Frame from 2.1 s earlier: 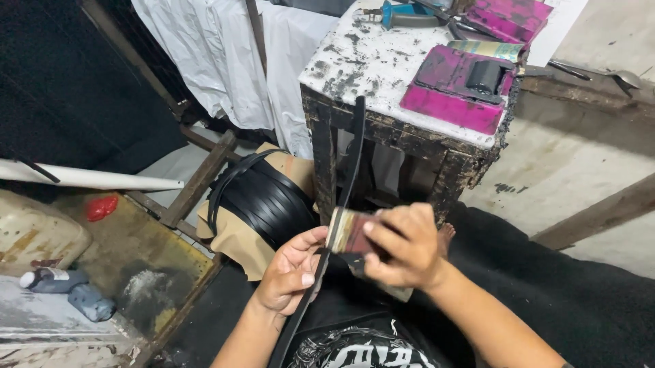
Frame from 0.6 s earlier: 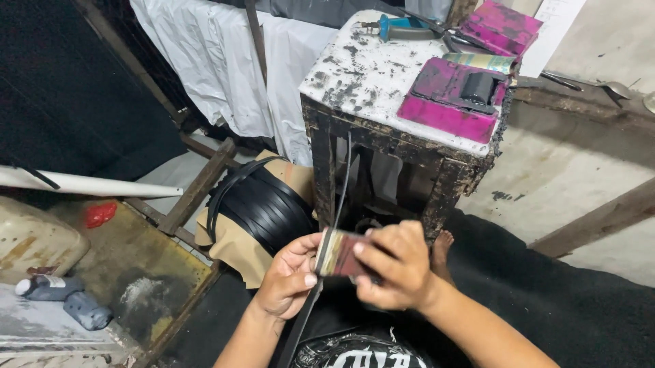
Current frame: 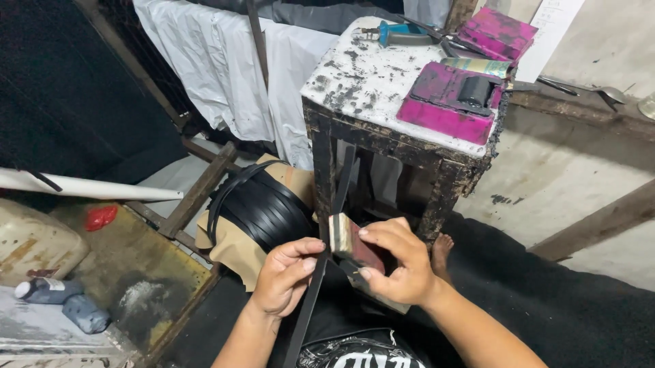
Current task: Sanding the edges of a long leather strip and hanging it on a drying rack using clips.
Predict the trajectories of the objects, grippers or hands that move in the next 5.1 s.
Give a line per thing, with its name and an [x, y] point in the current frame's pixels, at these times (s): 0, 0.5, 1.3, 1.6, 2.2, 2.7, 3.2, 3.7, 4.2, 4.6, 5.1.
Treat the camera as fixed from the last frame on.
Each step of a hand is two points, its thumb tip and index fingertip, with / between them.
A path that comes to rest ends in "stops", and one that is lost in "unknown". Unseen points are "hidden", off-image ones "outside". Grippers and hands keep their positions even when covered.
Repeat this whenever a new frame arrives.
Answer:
long black leather strip: [316, 281] [320, 281] [308, 296] [304, 312] [309, 302] [314, 296] [302, 314] [310, 307] [308, 311] [307, 314] [299, 280]
reddish-brown sanding block: [355, 245] [362, 248] [347, 265] [337, 290] [347, 272] [369, 230] [342, 286] [353, 260] [368, 237] [374, 231] [348, 163]
left hand: [313, 262]/[321, 248] [320, 262]/[325, 240] [316, 271]/[332, 235] [319, 272]/[334, 236] [322, 261]/[330, 244] [321, 280]/[340, 238] [316, 280]/[336, 242] [317, 287]/[340, 242] [315, 295]/[337, 253] [311, 298]/[332, 254] [298, 285]/[304, 250]
right hand: [362, 269]/[363, 234] [381, 259]/[359, 239] [360, 280]/[358, 257] [359, 308]/[350, 283] [361, 289]/[357, 265] [379, 247]/[382, 224] [363, 305]/[355, 279] [370, 279]/[369, 253] [382, 253]/[382, 229] [384, 252]/[389, 226] [368, 195]/[362, 151]

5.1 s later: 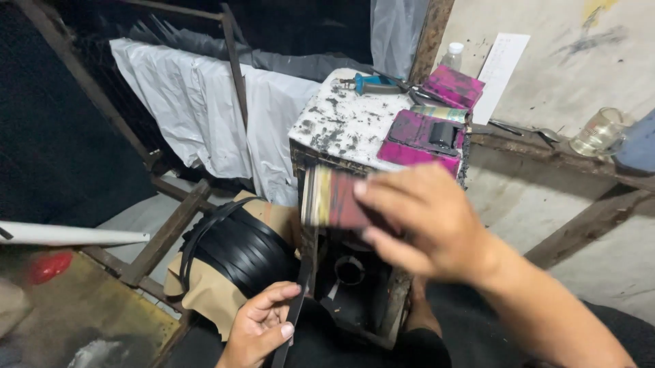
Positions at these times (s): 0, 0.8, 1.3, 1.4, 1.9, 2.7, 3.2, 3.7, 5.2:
long black leather strip: [292, 322] [308, 270] [348, 232] [345, 221] [280, 102] [340, 38] [341, 58] [315, 45] [354, 104]
reddish-brown sanding block: [343, 201] [366, 106] stops
left hand: [291, 327]/[296, 289] [308, 284]/[304, 284] [296, 277]/[307, 276] [282, 267]/[290, 258] [246, 124]/[251, 115] [305, 51]/[302, 46] [304, 60]/[304, 59] [269, 55]/[269, 54] [351, 111]/[358, 96]
right hand: [367, 231]/[361, 192] [320, 273]/[324, 262] [463, 148]/[456, 169] [481, 137]/[496, 149] [513, 127]/[515, 135] [462, 116]/[467, 111] [458, 122]/[460, 117] [455, 122]/[453, 111] [451, 132]/[435, 125]

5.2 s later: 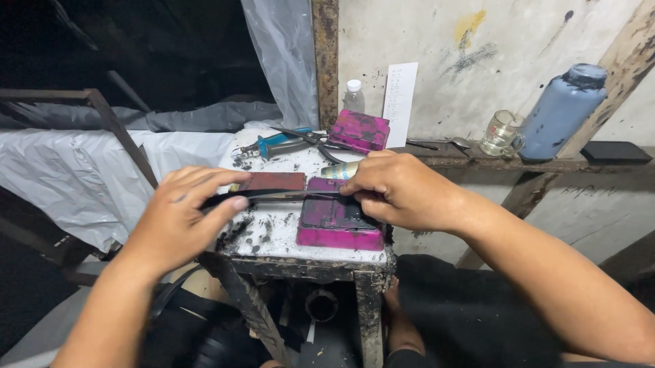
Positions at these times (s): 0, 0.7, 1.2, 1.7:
long black leather strip: [246, 194] [208, 202] [221, 199] [226, 199]
left hand: [245, 203]/[250, 179] [314, 191]/[314, 192] [336, 193]/[337, 194] [338, 195]/[337, 194]
right hand: [359, 197]/[342, 193] [370, 194]/[358, 194] [395, 193]/[384, 193] [421, 194]/[415, 194]

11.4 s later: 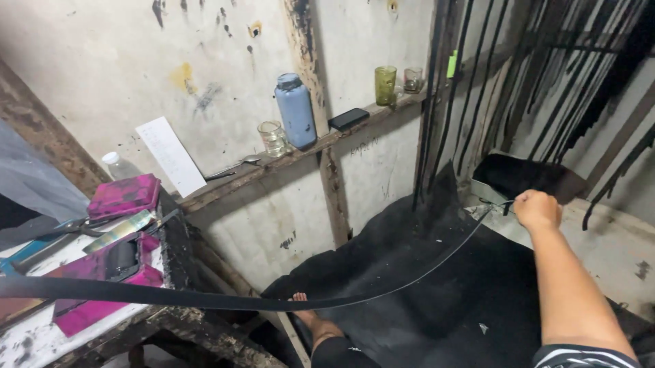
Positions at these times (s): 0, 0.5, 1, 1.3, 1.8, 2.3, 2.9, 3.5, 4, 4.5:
long black leather strip: [256, 304] [269, 289] [283, 246] [302, 183] hidden hidden [439, 5] outside outside outside
right hand: [523, 201]/[513, 202] [484, 242]/[478, 242] [472, 265]/[471, 267] [488, 264]/[480, 268] [478, 131]/[475, 126] outside outside outside outside outside

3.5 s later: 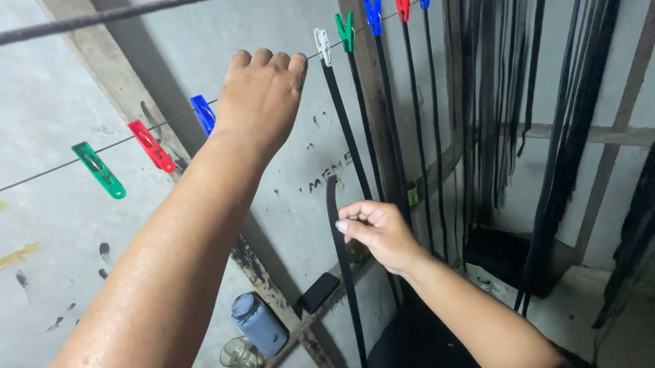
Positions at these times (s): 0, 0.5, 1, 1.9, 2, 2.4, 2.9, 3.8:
long black leather strip: [349, 286] [326, 275] [333, 261] [332, 240] [332, 240] [334, 239] [330, 237] [349, 240]
blue plastic clothespin: [276, 73] [264, 57] [259, 67] [264, 77] [264, 77] [266, 77] [267, 75] [287, 70]
left hand: [275, 91]/[291, 71] [275, 60]/[255, 41] [258, 51]/[259, 77] [271, 54]/[268, 57] [271, 55]/[268, 61] [273, 57]/[266, 63] [276, 53]/[263, 61] [285, 43]/[271, 41]
right hand: [340, 226]/[336, 219] [297, 178]/[295, 170] [293, 159]/[291, 150] [296, 144]/[292, 135] [295, 143]/[292, 135] [304, 153]/[297, 141] [321, 201]/[317, 183] [349, 264]/[346, 245]

